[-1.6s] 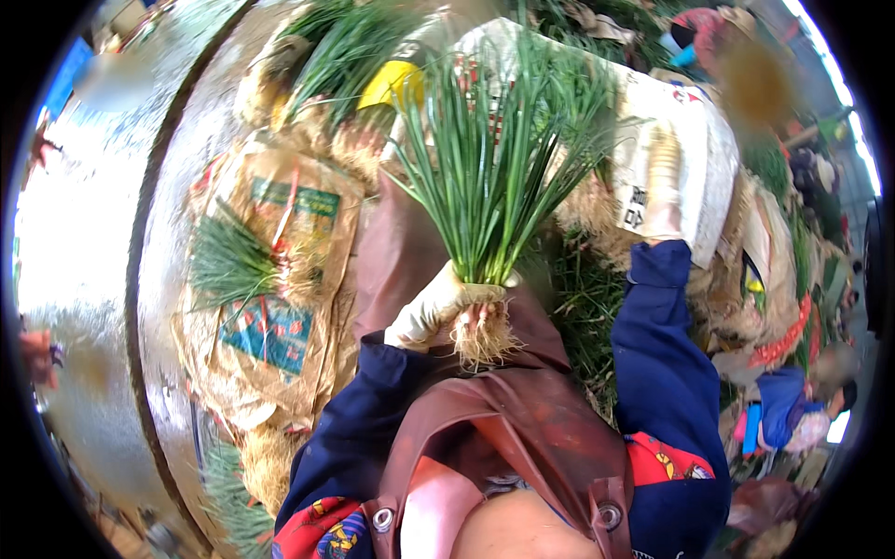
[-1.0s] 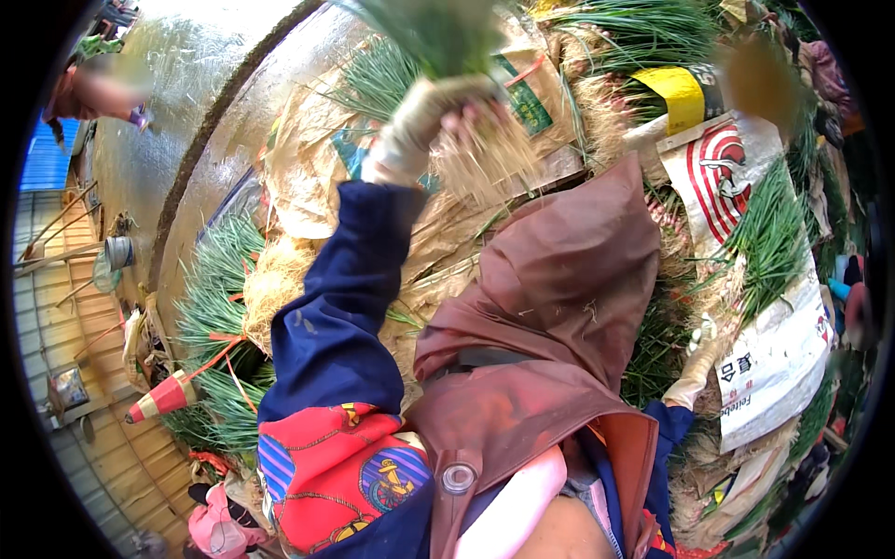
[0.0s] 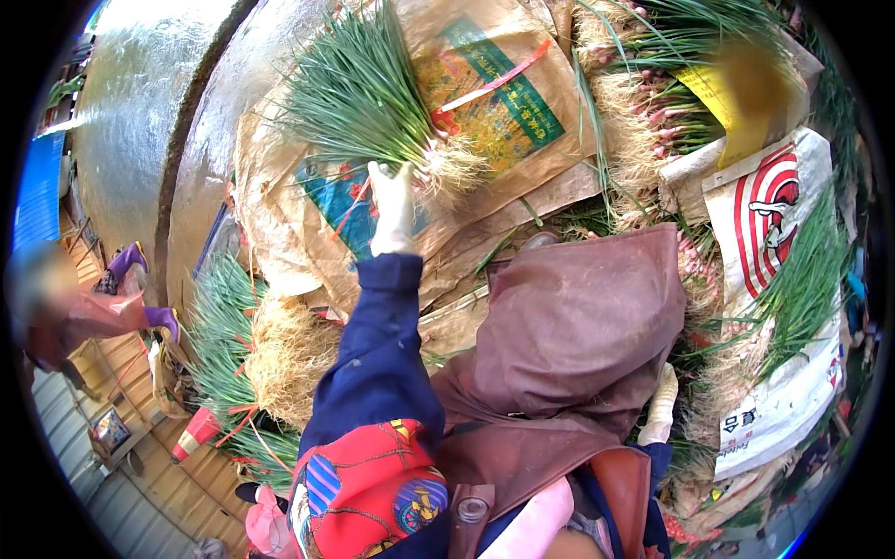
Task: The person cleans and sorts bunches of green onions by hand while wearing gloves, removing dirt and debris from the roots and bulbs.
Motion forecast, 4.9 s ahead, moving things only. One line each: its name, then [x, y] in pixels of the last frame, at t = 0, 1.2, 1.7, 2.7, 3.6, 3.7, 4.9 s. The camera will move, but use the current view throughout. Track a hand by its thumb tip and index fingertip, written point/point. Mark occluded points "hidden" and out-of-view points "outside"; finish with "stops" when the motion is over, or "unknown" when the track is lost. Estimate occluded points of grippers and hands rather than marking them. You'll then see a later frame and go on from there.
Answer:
small bunch of green onions: hidden [745, 351] [744, 328] [726, 316] [722, 328] stops
left hand: [410, 163]/[390, 154] [720, 367]/[717, 378] [699, 385]/[708, 377] [686, 348]/[691, 347] [685, 367]/[690, 362] [686, 364]/[687, 365] [688, 349]/[686, 354]
right hand: [653, 367]/[648, 360] [709, 390]/[716, 381] [744, 331]/[753, 313] [714, 339]/[703, 328] [714, 343]/[716, 345] [718, 340]/[716, 348] [796, 399]/[794, 398]

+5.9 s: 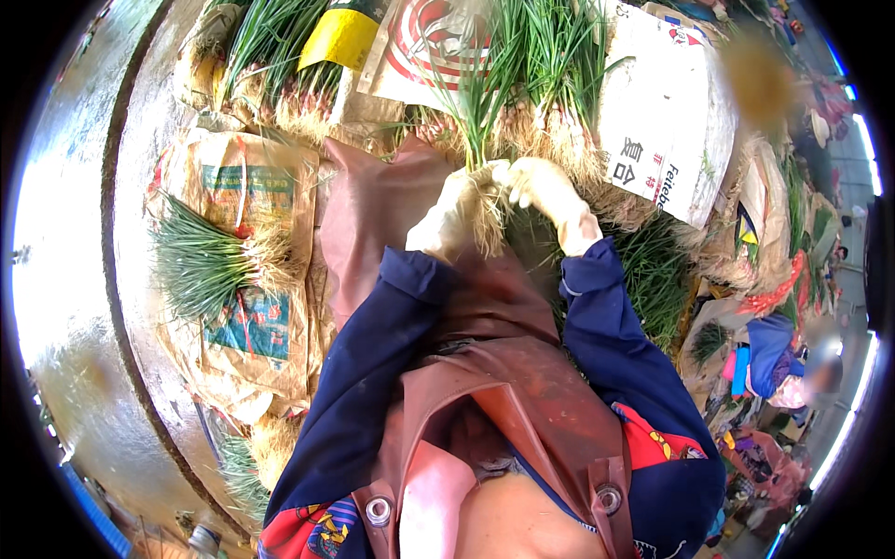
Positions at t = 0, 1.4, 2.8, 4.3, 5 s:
small bunch of green onions: [475, 129] [464, 95] [441, 107] [452, 112] [436, 112]
left hand: [501, 166]/[512, 166] [475, 135]/[490, 130] [471, 138]/[477, 134] [488, 151]/[494, 147] [461, 143]/[471, 138]
right hand: [513, 168]/[511, 172] [503, 110]/[491, 116] [485, 149]/[494, 143] [482, 121]/[476, 123] [522, 151]/[534, 148]

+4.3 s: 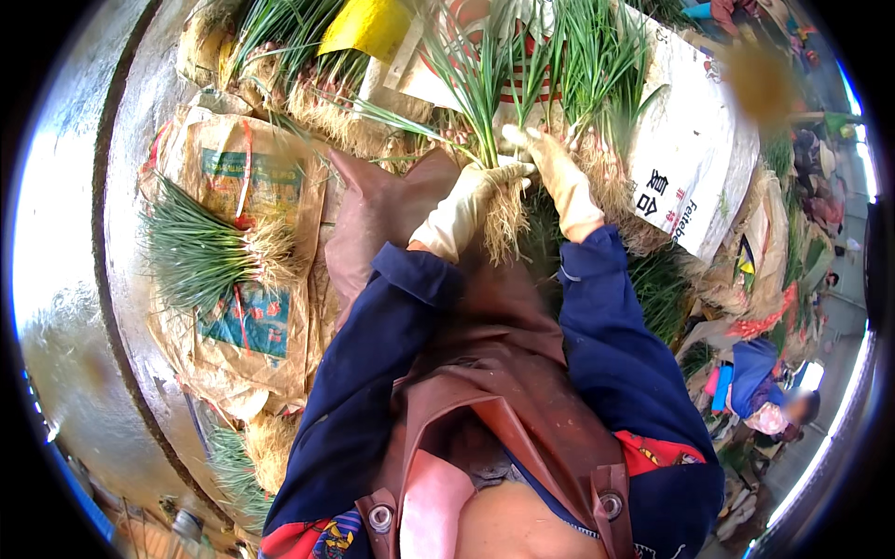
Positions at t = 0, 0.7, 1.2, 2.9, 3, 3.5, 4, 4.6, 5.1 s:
left hand: [517, 170]/[521, 164] [490, 159]/[500, 154] [513, 165]/[518, 163] [495, 167]/[508, 157] [493, 160]/[500, 153] [497, 154]/[496, 144] [508, 153]/[512, 147] [503, 154]/[507, 150] [503, 161]/[508, 159]
right hand: [511, 135]/[503, 135] [543, 166]/[555, 163] [525, 140]/[522, 149] [546, 123]/[552, 130] [542, 118]/[548, 126] [511, 121]/[529, 127] [561, 125]/[577, 133] [548, 124]/[560, 129] [506, 143]/[506, 150]

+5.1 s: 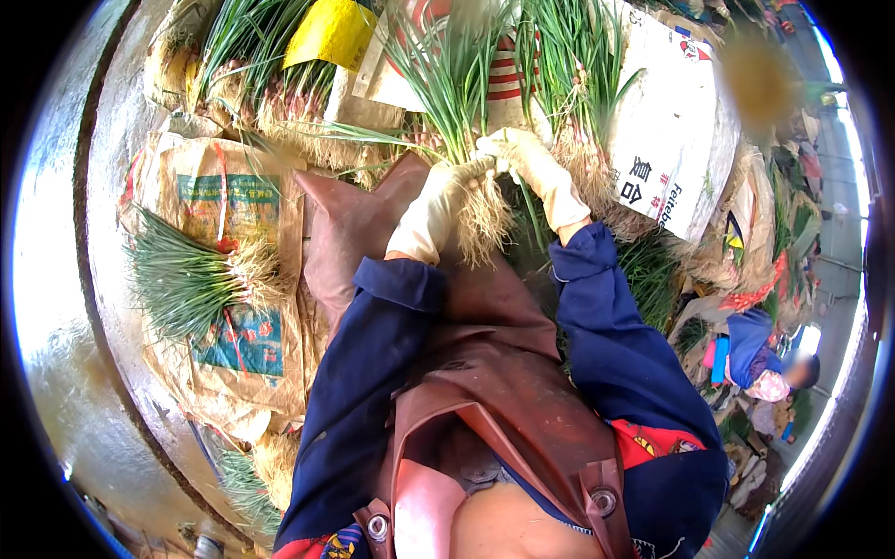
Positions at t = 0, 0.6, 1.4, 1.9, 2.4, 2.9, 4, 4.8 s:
small bunch of green onions: [459, 123] [470, 131] [469, 130] [440, 126] [453, 116] [466, 121] [467, 130] [474, 136]
left hand: [482, 161]/[488, 158] [482, 178]/[498, 174] [493, 175]/[502, 173] [472, 165]/[480, 158] [483, 149]/[493, 153] [491, 158]/[500, 155] [495, 163]/[500, 167] [496, 180]/[505, 163]
right hand: [485, 143]/[485, 150] [527, 171]/[531, 177] [495, 138]/[500, 145] [548, 134]/[546, 138] [530, 122]/[537, 122] [511, 135]/[505, 90] [517, 169]/[511, 171] [566, 167]/[572, 168]

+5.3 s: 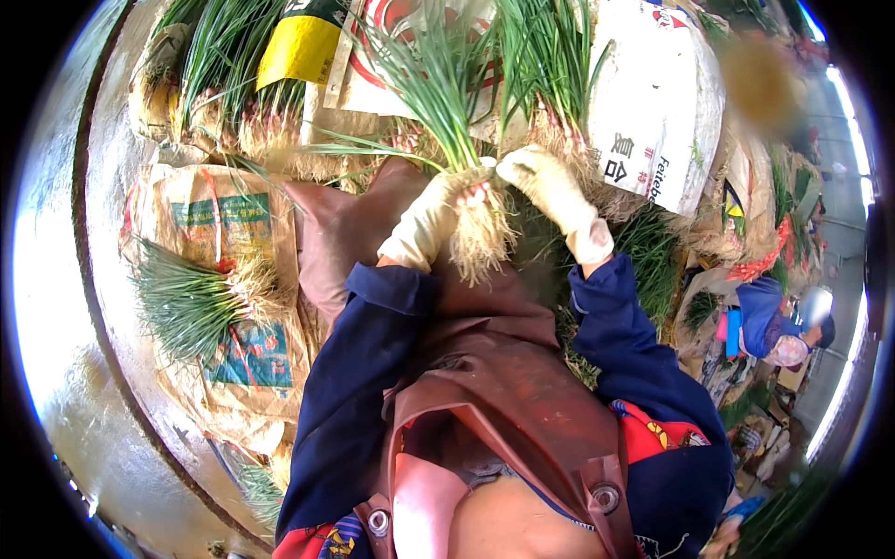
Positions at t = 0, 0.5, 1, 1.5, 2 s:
left hand: [480, 168]/[490, 168] [473, 172]/[487, 167] [456, 175]/[469, 160] [486, 176]/[493, 171] [486, 175]/[503, 167]
right hand: [507, 165]/[510, 163] [509, 143]/[501, 146] [562, 139]/[583, 144] [540, 171]/[540, 166] [534, 143]/[519, 146]

